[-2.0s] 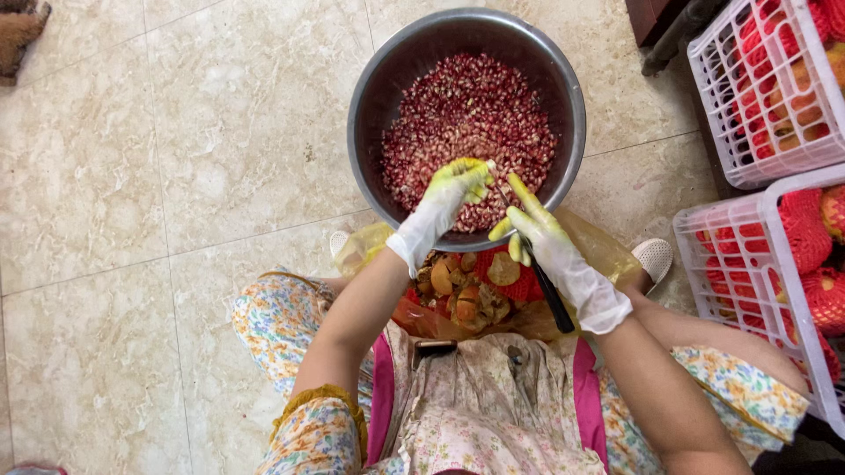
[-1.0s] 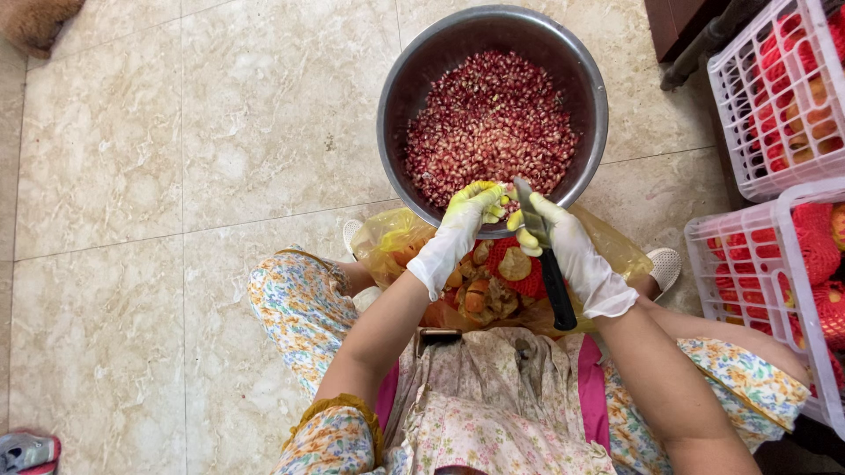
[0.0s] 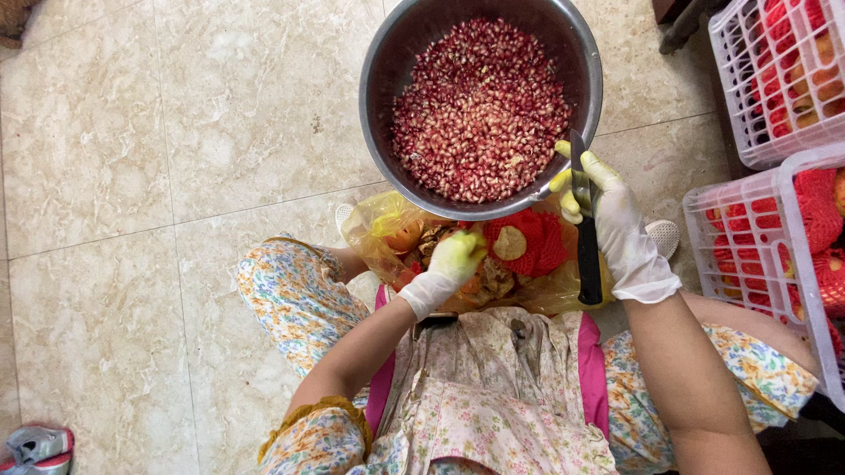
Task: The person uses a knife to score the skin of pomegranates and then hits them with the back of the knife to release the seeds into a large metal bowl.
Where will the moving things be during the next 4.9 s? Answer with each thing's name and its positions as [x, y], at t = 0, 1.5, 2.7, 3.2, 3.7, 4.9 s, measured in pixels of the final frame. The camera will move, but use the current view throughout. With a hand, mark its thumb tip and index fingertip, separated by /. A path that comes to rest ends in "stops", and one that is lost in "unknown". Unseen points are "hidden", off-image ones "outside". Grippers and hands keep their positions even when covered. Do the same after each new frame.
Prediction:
black-handled knife: [585, 218] [543, 241] [545, 237] [578, 233] hidden hidden
small pomegranate piece: hidden [506, 173] [487, 174] hidden hidden hidden
left hand: [483, 254]/[479, 244] [498, 157]/[503, 159] [498, 170]/[498, 166] [492, 266]/[491, 243] [537, 246]/[547, 225] [686, 247]/[708, 231]
right hand: [589, 154]/[559, 148] [527, 182]/[515, 159] [534, 180]/[523, 166] [575, 147]/[560, 172] outside [790, 265]/[776, 278]

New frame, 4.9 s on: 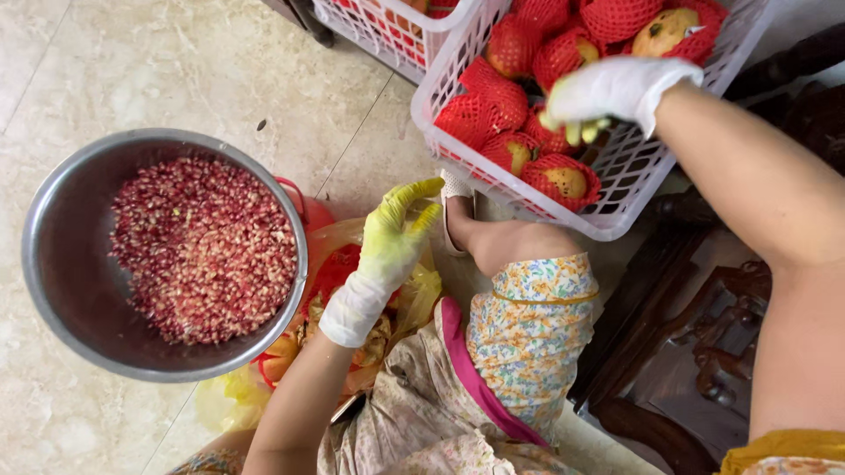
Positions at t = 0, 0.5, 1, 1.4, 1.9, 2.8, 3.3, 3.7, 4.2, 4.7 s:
black-handled knife: hidden [622, 156] [612, 166] [587, 169] [513, 105] hidden hidden hidden [368, 334] [305, 317]
yellow speckled pomegranate: [564, 182] [564, 182] [535, 166] [525, 167] [249, 236] [113, 470] outside outside outside outside
red foam net sleeve: [554, 191] [554, 191] [546, 174] [541, 178] [328, 130] [231, 347] [305, 302] [305, 324] [304, 358] [304, 358]
left hand: [432, 213]/[434, 186] [425, 203]/[428, 188] [420, 200]/[424, 185] [416, 202]/[418, 189] [446, 208]/[391, 127] [167, 435]/[212, 357] outside/[154, 411] [104, 473]/[136, 395] [107, 416]/[141, 350] [181, 352]/[209, 302]
right hand: [545, 115]/[550, 128] [566, 145]/[581, 147] [574, 142]/[567, 150] [542, 160]/[539, 140] [460, 116]/[429, 79] [303, 270]/[293, 271] [337, 277]/[335, 271] [291, 340]/[282, 328] [295, 340]/[288, 308] [259, 321]/[237, 287]

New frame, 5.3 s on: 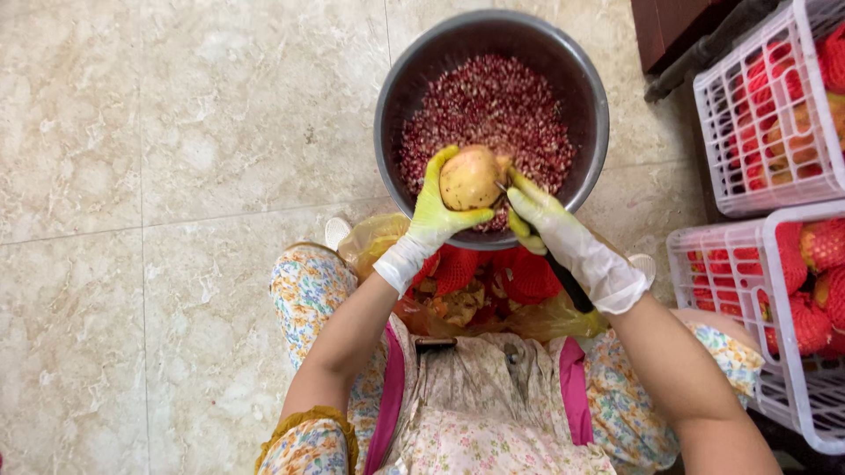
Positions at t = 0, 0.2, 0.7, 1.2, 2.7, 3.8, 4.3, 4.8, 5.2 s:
black-handled knife: [548, 256] [549, 257] [540, 244] hidden [552, 240] [539, 246] [540, 221] [548, 219] [548, 234]
left hand: [491, 216]/[454, 148] [487, 217]/[453, 146] [480, 216]/[454, 157] [449, 193]/[459, 169] [482, 191]/[449, 141] [450, 164]/[479, 167] [449, 165]/[475, 174] [444, 155]/[478, 179] [451, 160]/[478, 176]
right hand: [512, 193]/[506, 168] [512, 201]/[504, 181] [506, 204]/[498, 187] [511, 221]/[504, 180] [524, 200]/[518, 163] [519, 175]/[505, 155] [507, 182]/[495, 170] [511, 191]/[499, 170] [507, 170]/[496, 158]

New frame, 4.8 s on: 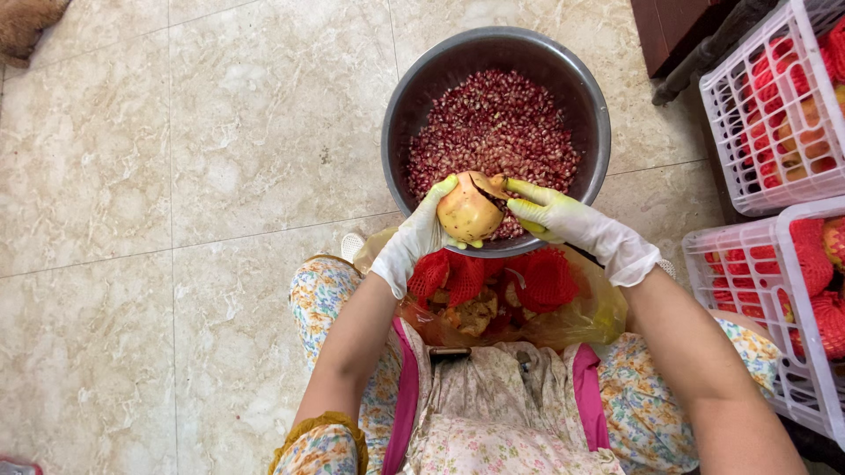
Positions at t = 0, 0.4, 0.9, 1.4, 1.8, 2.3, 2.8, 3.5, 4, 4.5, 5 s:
black-handled knife: [549, 234] [550, 249] [556, 234] [566, 229] [561, 243] [556, 270] [537, 252] [538, 247] [539, 257] [551, 247] [548, 249]
yellow speckled pomegranate: [470, 207] [475, 203] [481, 207] [453, 165] [432, 123] stops
pomegranate crown cap: [491, 186] [493, 178] [512, 153] [520, 157] [505, 165] [500, 178] [490, 184] [487, 188] [489, 185] [505, 180] [512, 182]
left hand: [447, 174]/[481, 196] [454, 179]/[481, 194] [463, 201]/[470, 173] [473, 194]/[443, 137] [522, 155]/[512, 145] [485, 153]/[487, 164] [472, 158]/[482, 166] [478, 159]/[480, 170] [473, 155]/[480, 167] [483, 158]/[491, 164] [495, 153]/[504, 161]
right hand: [512, 207]/[501, 187] [508, 187]/[497, 176] [533, 158]/[535, 193] [548, 157]/[554, 198] [523, 178]/[526, 200] [509, 204]/[516, 176] [522, 185]/[505, 201] [525, 172]/[517, 203] [512, 193]/[505, 176] [543, 168]/[533, 200] [531, 174]/[520, 189]

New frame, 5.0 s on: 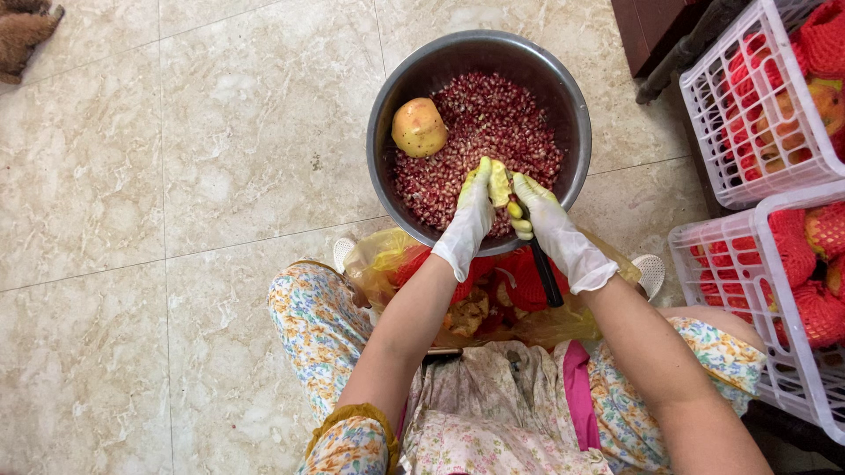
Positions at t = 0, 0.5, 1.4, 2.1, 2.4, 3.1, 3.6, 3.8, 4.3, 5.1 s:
black-handled knife: [536, 248] [547, 231] [549, 238] [557, 238] [571, 284] [541, 259] [560, 268] [566, 279] [557, 283] [535, 261]
yellow speckled pomegranate: [419, 127] [419, 127] [419, 127] [419, 127] [417, 129] [483, 109] [487, 113] [489, 125] [467, 197] [461, 189]
pomegranate crown cap: [499, 183] [526, 160] [505, 169] [518, 166] [487, 252] [528, 283] stops
white star-shaped pith core: hidden hidden hidden hidden hidden hidden hidden hidden [471, 210] [480, 186]
left hand: [483, 157]/[493, 164] [482, 164]/[483, 160] [488, 180]/[485, 159] [488, 174]/[489, 164] [440, 128]/[393, 112] [472, 133]/[441, 92] [498, 149]/[480, 81] [501, 132]/[465, 95] [443, 165]/[467, 173] [442, 173]/[451, 167]
right hand: [517, 175]/[507, 190] [552, 160]/[539, 171] [542, 169]/[529, 168] [555, 163]/[537, 167] [522, 250]/[506, 247] [516, 186]/[512, 171] [530, 201]/[531, 179] [516, 204]/[536, 171] [500, 210]/[499, 171] [486, 208]/[488, 177]

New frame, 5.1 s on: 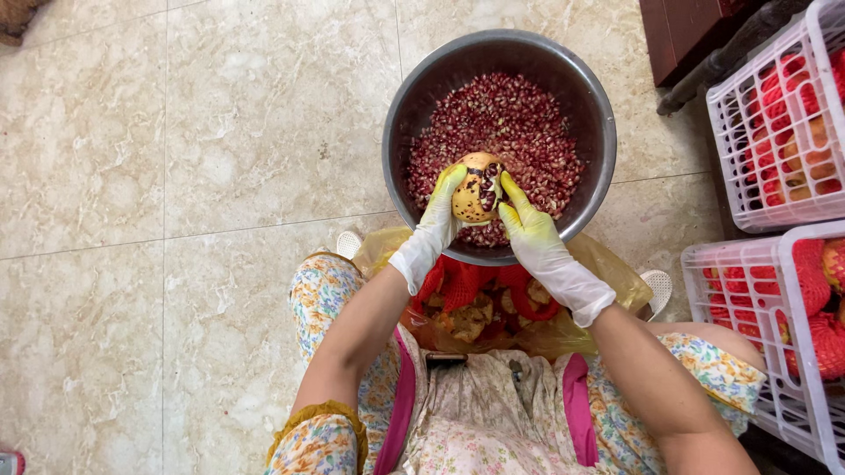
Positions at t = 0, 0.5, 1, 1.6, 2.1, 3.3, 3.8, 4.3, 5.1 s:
black-handled knife: [549, 267] [536, 254] [566, 252] [551, 278] [539, 269] [540, 271] [536, 270] [532, 269] hidden
yellow speckled pomegranate: [477, 187] [481, 186] [452, 162] [487, 172] [492, 179] [491, 174] [487, 181] [484, 170] [479, 184]
white star-shaped pith core: [496, 185] [514, 167] [521, 182] hidden hidden hidden hidden hidden hidden
left hand: [458, 169]/[466, 162] [457, 164]/[478, 165] [424, 144]/[439, 145] [456, 154]/[486, 158] [494, 176]/[480, 152] [488, 174]/[470, 143] [464, 160]/[492, 167] [480, 172]/[457, 154] [460, 164]/[484, 167]
right hand: [502, 209]/[505, 177] [527, 180]/[510, 192] [554, 187]/[514, 199] [518, 232]/[509, 209] [514, 218]/[500, 201] [516, 216]/[504, 194] [512, 227]/[517, 190] [513, 213]/[496, 208] [505, 222]/[510, 186]

